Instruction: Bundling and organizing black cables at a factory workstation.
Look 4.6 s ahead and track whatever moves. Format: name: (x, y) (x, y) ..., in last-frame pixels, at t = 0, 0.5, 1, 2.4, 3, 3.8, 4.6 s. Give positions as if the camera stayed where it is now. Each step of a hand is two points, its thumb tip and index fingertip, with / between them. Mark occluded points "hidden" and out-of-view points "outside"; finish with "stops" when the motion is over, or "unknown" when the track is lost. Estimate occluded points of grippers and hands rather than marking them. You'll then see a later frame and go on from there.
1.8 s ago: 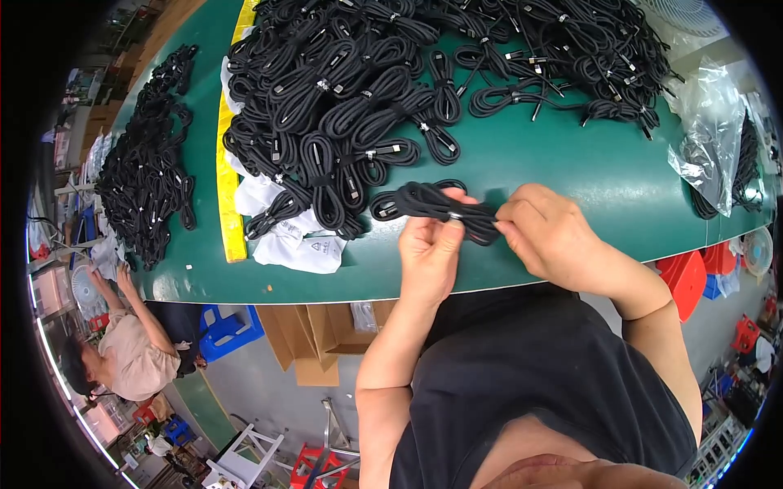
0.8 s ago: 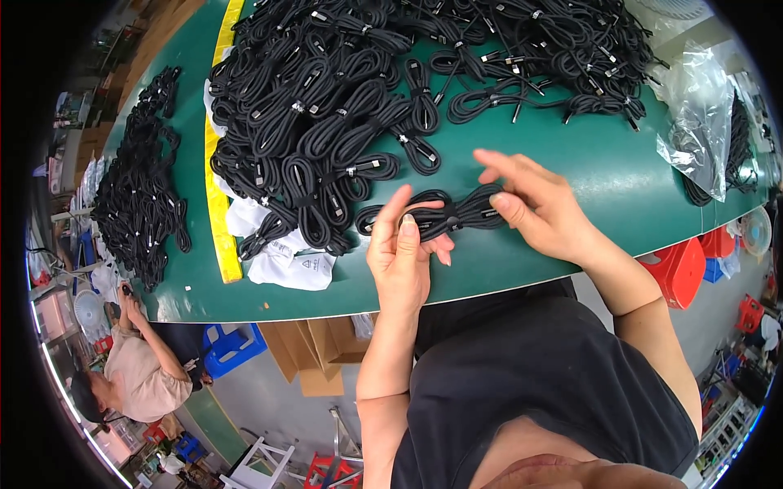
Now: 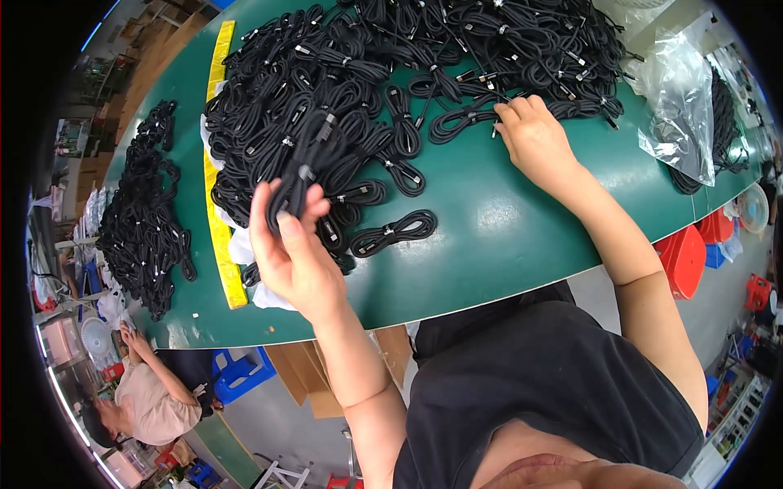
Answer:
coiled black cable: (306, 171) (300, 142) stops
coiled black cable: (467, 119) (468, 142) (471, 195) (308, 148) (281, 98) (425, 80) (403, 137)
coiled black cable: (447, 87) (454, 114) (454, 170) stops
coiled black cable: hidden (500, 113) (485, 137) hidden hidden hidden hidden
left hand: (282, 215)/(262, 185) (442, 221)/(437, 194) (488, 238)/(443, 195) (301, 165)/(288, 134) (243, 123)/(256, 74) (376, 80)/(411, 69) (401, 136)/(411, 108)
right hand: (500, 128)/(499, 111) (512, 150)/(508, 142) (501, 232)/(492, 214) (424, 184)/(420, 172) (500, 191)/(491, 161) (508, 73)/(511, 50) (479, 155)/(481, 147)

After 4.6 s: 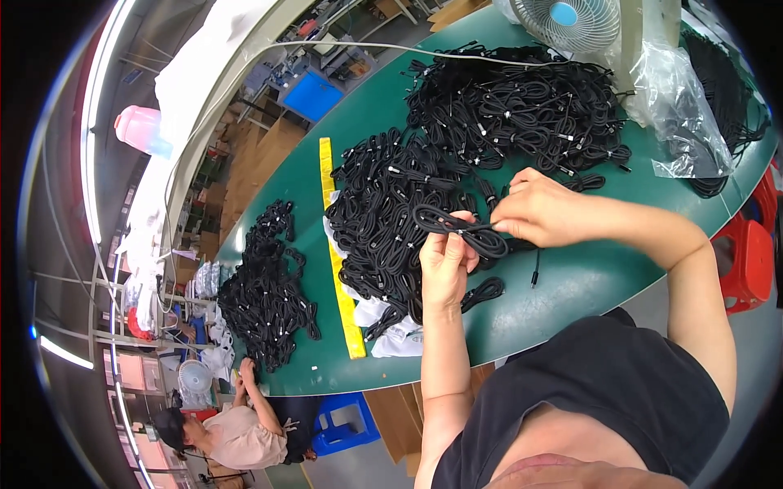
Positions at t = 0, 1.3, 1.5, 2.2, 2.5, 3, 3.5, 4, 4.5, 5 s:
coiled black cable: (460, 231) (496, 251) (502, 256) (491, 262) (488, 268) (516, 259) (500, 254) (478, 248) (497, 248) (490, 244)
left hand: (458, 231)/(463, 212) (492, 272)/(481, 244) (488, 275)/(514, 256) (484, 285)/(505, 292) (480, 295)/(501, 303) (518, 275)/(507, 265) (504, 265)/(492, 250) (485, 262)/(492, 268) (508, 269)/(514, 275) (498, 261)/(489, 252)
right hand: (502, 233)/(506, 227) (483, 223)/(500, 220) (482, 227)/(499, 223) (495, 214)/(489, 220) (508, 236)/(494, 228) (492, 229)/(477, 211) (512, 255)/(507, 246) (536, 248)/(535, 243) (522, 228)/(498, 222) (521, 276)/(511, 268)

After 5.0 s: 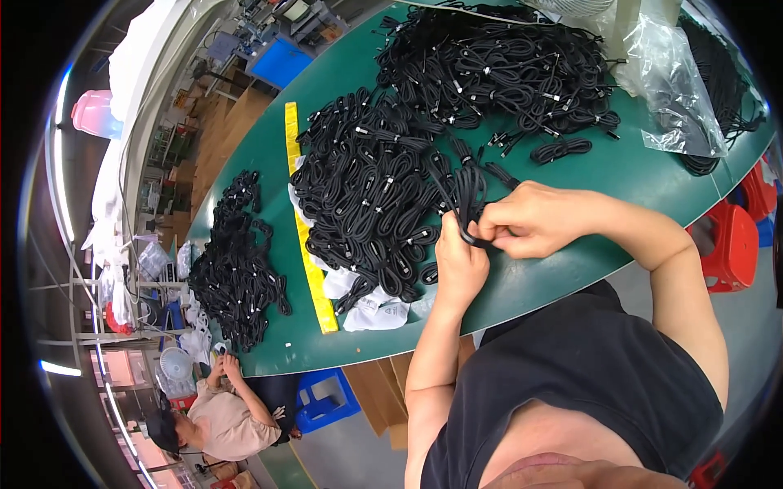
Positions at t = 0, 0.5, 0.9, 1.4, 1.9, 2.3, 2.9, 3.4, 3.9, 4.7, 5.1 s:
coiled black cable: (469, 208) (477, 225) (500, 233) (479, 234) (422, 237) (440, 231) (448, 216) (458, 190) (478, 201) (473, 224) (474, 225)
left hand: (477, 226)/(467, 216) (486, 241)/(481, 242) (498, 259)/(490, 254) (482, 257)/(480, 258) (430, 268)/(447, 271) (439, 257)/(462, 261) (437, 229)/(471, 226) (443, 233)/(463, 210) (437, 226)/(448, 215) (454, 242)/(486, 209) (491, 233)/(502, 233)
right hand: (504, 243)/(493, 234) (523, 172)/(495, 158) (499, 203)/(489, 196) (479, 173)/(474, 166) (447, 209)/(440, 206) (431, 179)/(397, 184) (406, 186)/(408, 192) (425, 130)/(427, 142) (451, 141)/(452, 158) (436, 204)/(436, 202) (443, 200)/(440, 200)

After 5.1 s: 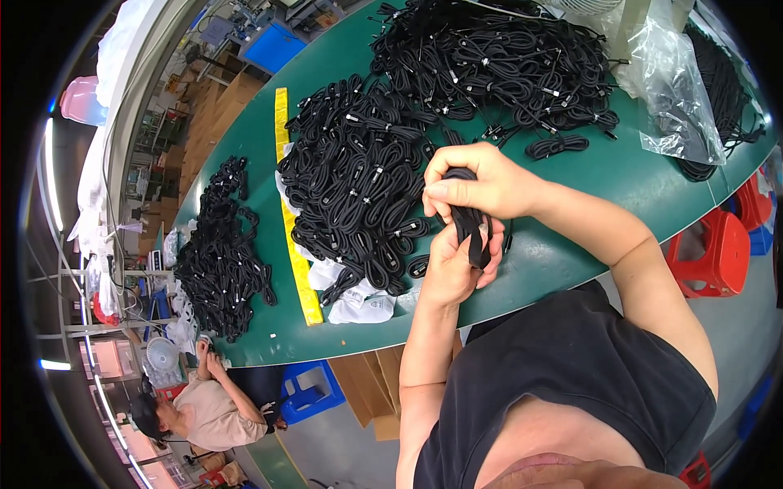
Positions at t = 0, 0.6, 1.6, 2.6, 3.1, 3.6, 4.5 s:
coiled black cable: (466, 220) (489, 236) (505, 258) (420, 250) (433, 199) (437, 194) (482, 261)
left hand: (483, 229)/(494, 229) (483, 231)/(508, 229) (510, 283)/(508, 276) (432, 270)/(449, 270) (451, 216)/(422, 202) (449, 225)/(434, 207) (464, 284)/(467, 265)
right hand: (435, 193)/(432, 193) (417, 177)/(413, 185) (482, 260)/(458, 242) (484, 253)/(502, 240) (442, 220)/(454, 217) (454, 211)/(462, 221) (505, 226)/(494, 228)

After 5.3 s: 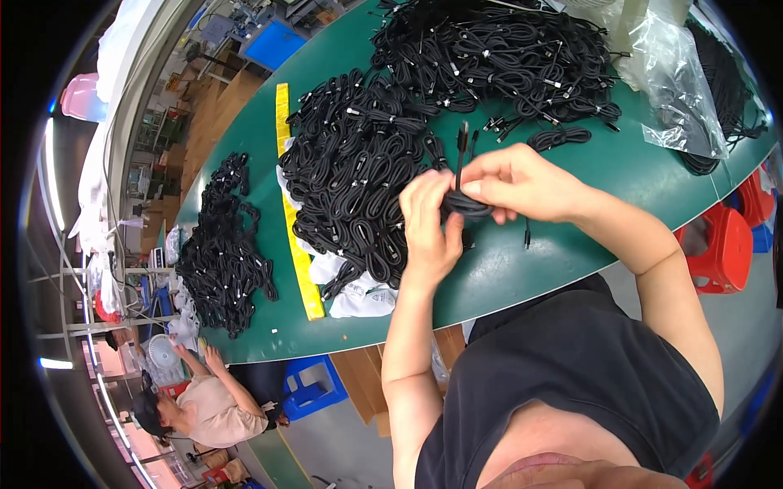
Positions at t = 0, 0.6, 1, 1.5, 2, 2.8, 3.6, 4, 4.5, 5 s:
coiled black cable: (465, 203) (421, 210) (454, 217) (454, 216) (473, 228) (480, 229) (476, 217) (474, 216) (497, 212) (481, 207)
left hand: (462, 206)/(447, 174) (423, 222)/(425, 184) (458, 229)/(456, 193) (453, 228)/(456, 188) (461, 229)/(482, 210) (475, 231)/(488, 212) (420, 212)/(472, 202) (435, 211)/(457, 215) (485, 230)/(484, 220) (441, 223)/(458, 215)
right hand: (467, 192)/(458, 194) (484, 226)/(480, 208) (478, 225)/(481, 219) (477, 226)/(482, 211) (475, 213)/(478, 206) (493, 203)/(472, 177) (470, 190)/(452, 173) (485, 174)/(458, 175) (506, 136)/(488, 159) (503, 137)/(482, 155)

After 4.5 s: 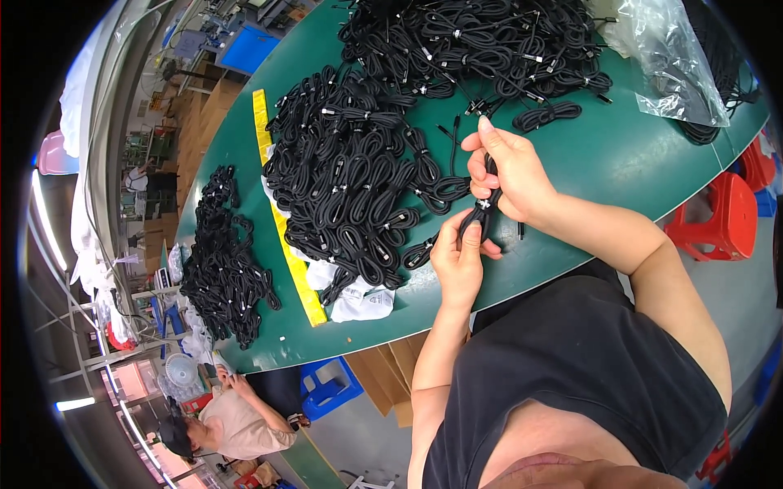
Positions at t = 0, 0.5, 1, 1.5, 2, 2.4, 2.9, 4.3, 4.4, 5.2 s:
coiled black cable: (485, 204) (466, 199) (495, 185) (322, 172) hidden hidden hidden hidden hidden hidden
coiled black cable: (453, 188) (453, 188) (453, 188) (457, 190) (450, 215) (430, 242) (451, 244) (447, 251) (448, 249) (440, 243)
left hand: (474, 223)/(473, 211) (426, 221)/(444, 209) (481, 217)/(476, 190) (336, 190)/(304, 181) (474, 218)/(489, 213) (435, 251)/(430, 210) (456, 258)/(459, 216) (455, 271)/(441, 234) (456, 266)/(441, 233) (445, 253)/(432, 228)
right hand: (485, 121)/(468, 148) (483, 122)/(462, 144) (512, 105)/(495, 126) (487, 195)/(479, 177) (483, 203)/(471, 195) (497, 239)/(493, 223) (490, 256)/(487, 242) (497, 250)/(495, 233) (496, 263)/(498, 253) (491, 241)/(491, 235)

